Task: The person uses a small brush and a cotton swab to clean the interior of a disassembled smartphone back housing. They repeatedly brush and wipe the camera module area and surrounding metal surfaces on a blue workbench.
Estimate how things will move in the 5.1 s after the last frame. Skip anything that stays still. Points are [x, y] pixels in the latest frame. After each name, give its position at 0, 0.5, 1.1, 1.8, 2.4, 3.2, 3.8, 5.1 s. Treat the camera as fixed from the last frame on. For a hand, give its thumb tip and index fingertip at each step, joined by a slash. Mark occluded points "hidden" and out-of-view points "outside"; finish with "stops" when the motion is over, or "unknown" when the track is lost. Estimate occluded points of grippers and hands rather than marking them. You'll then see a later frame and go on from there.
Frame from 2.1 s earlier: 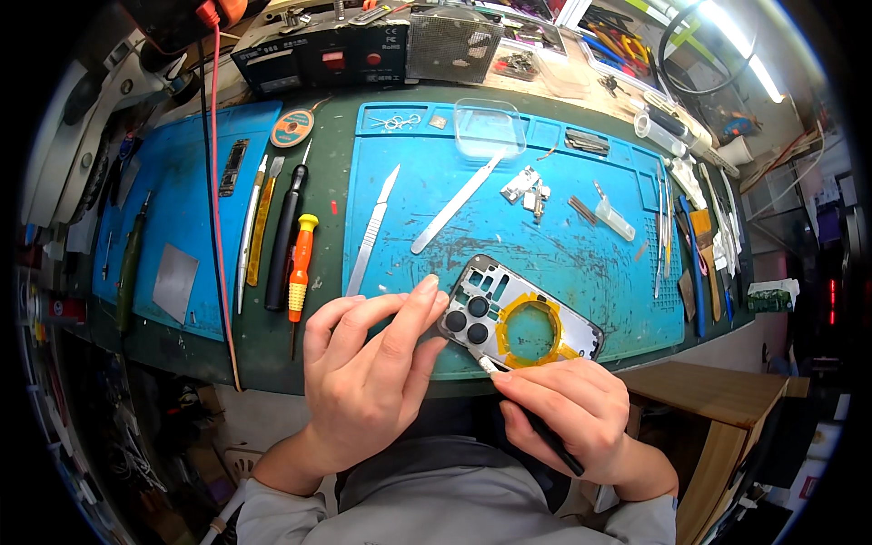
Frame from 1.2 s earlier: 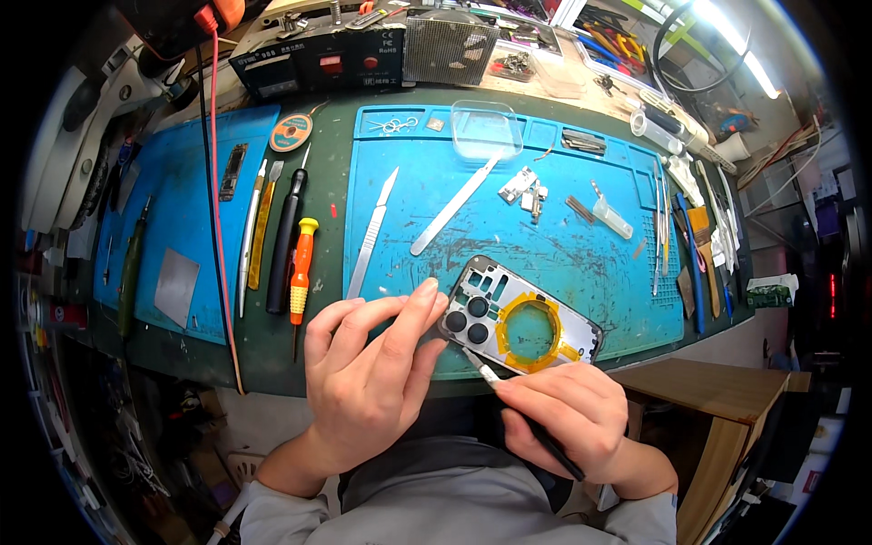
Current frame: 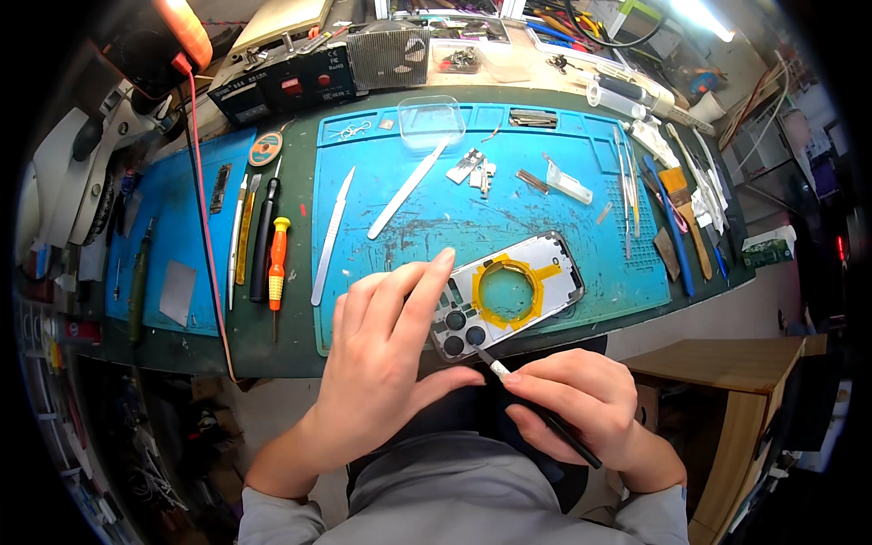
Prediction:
phone back housing with yellow tape ring: [501, 296] [503, 297] [500, 297] [500, 297] [497, 292] [485, 294] [485, 307] [490, 306]
black-handled scraper tool with white collar: [542, 410] [534, 407] [528, 410] [516, 415] [505, 424] [556, 429] [598, 335] [529, 349]
left hand: [459, 369]/[453, 257] [453, 374]/[434, 255] [450, 372]/[435, 254] [451, 375]/[431, 254] [455, 374]/[429, 260] [453, 416]/[462, 387] [420, 319]/[410, 259] [435, 342]/[422, 275]
right hand: [520, 409]/[509, 379] [514, 401]/[504, 373] [510, 400]/[500, 371] [498, 401]/[492, 373] [488, 402]/[489, 377] [524, 437]/[508, 417] [566, 335]/[568, 297] [511, 347]/[493, 322]

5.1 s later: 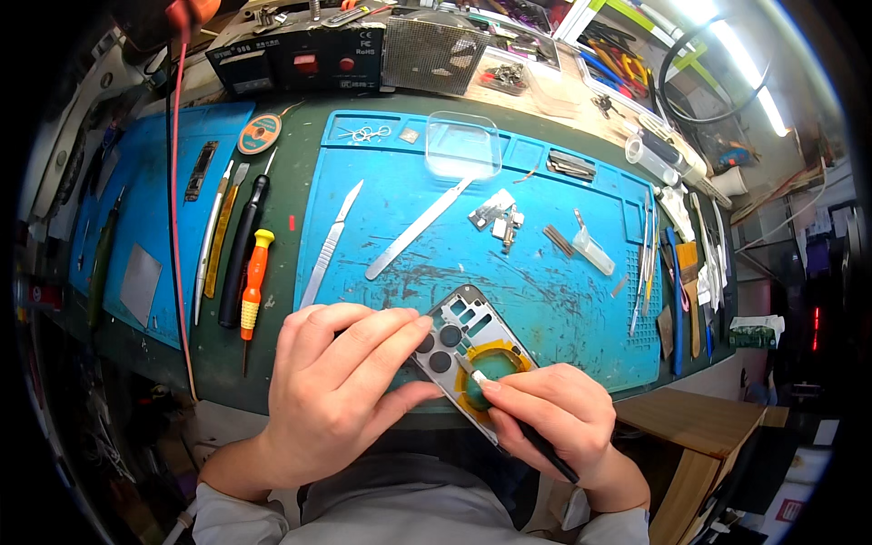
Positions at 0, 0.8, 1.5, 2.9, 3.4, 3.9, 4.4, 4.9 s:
phone back housing with yellow tape ring: [486, 368] [486, 369] [485, 371] [485, 373] [482, 368] [403, 415] [449, 353] [461, 367]
black-handled scraper tool with white collar: [519, 420] [522, 418] [535, 392] [536, 388] [571, 401] [605, 432] [596, 405] [580, 412]
left hand: [420, 393]/[420, 326] [426, 394]/[420, 325] [429, 396]/[421, 313] [428, 397]/[423, 310] [469, 482]/[477, 443] [328, 458]/[349, 406] [395, 348]/[388, 282] [441, 427]/[450, 306]
right hand: [499, 410]/[488, 389] [495, 407]/[490, 382] [504, 394]/[489, 368] [508, 392]/[491, 367] [538, 399]/[551, 359] [578, 424]/[581, 400] [565, 406]/[566, 380] [551, 408]/[556, 389]

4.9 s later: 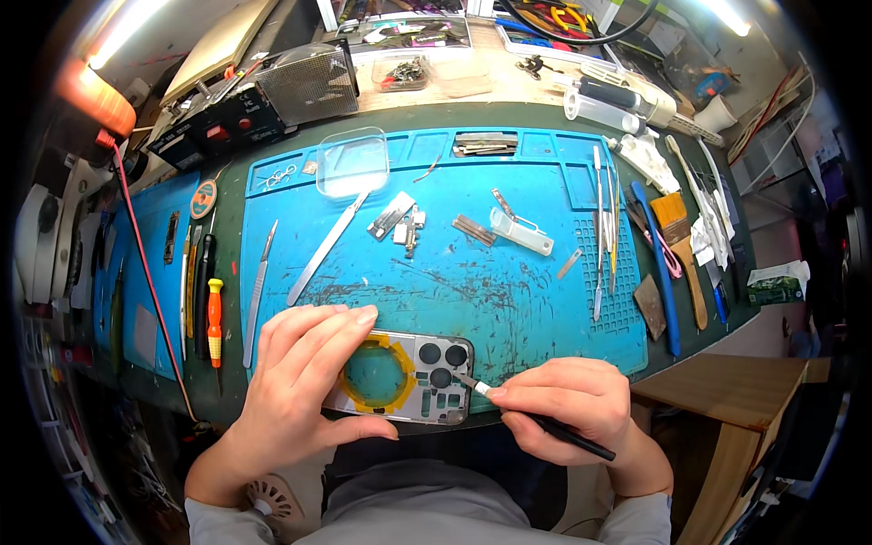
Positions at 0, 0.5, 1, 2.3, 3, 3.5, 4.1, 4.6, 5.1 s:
black-handled scraper tool with white collar: [535, 416] [530, 422] [527, 424] [526, 426] [520, 422] [530, 469] [550, 409] stops
left hand: [394, 435]/[369, 319] [393, 437]/[366, 317] [391, 439]/[359, 315] [386, 435]/[351, 310] [387, 433]/[352, 308] [421, 472]/[414, 429] [408, 487]/[400, 469] [382, 436]/[308, 310] [383, 429]/[309, 310]
right hand: [507, 411]/[496, 393] [505, 415]/[491, 396] [499, 415]/[491, 394] [498, 416]/[491, 392] [492, 415]/[483, 388] [502, 460]/[487, 453] [523, 402]/[508, 389] stops

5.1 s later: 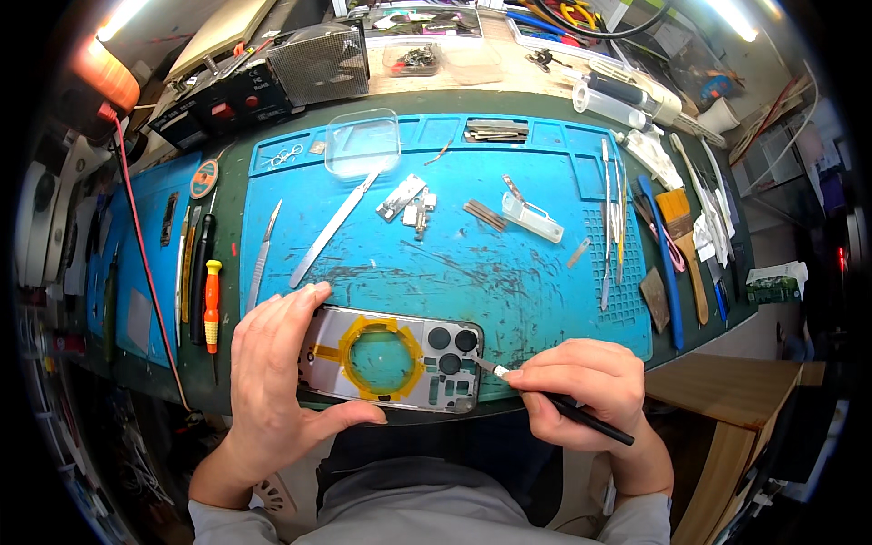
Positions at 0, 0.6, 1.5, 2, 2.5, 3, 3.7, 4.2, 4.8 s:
black-handled scraper tool with white collar: [555, 399] [551, 400] [553, 401] [565, 406] [540, 477] [564, 406] stops
left hand: [384, 420]/[313, 292] [384, 419]/[312, 292] [385, 417]/[307, 288] [377, 426]/[330, 341] [415, 480]/[404, 452] [376, 412]/[301, 303] stops
right hand: [532, 393]/[515, 379] [531, 392]/[514, 380] [531, 389]/[512, 380] [535, 406]/[522, 394] [519, 467]/[494, 463] [532, 401]/[517, 390] stops

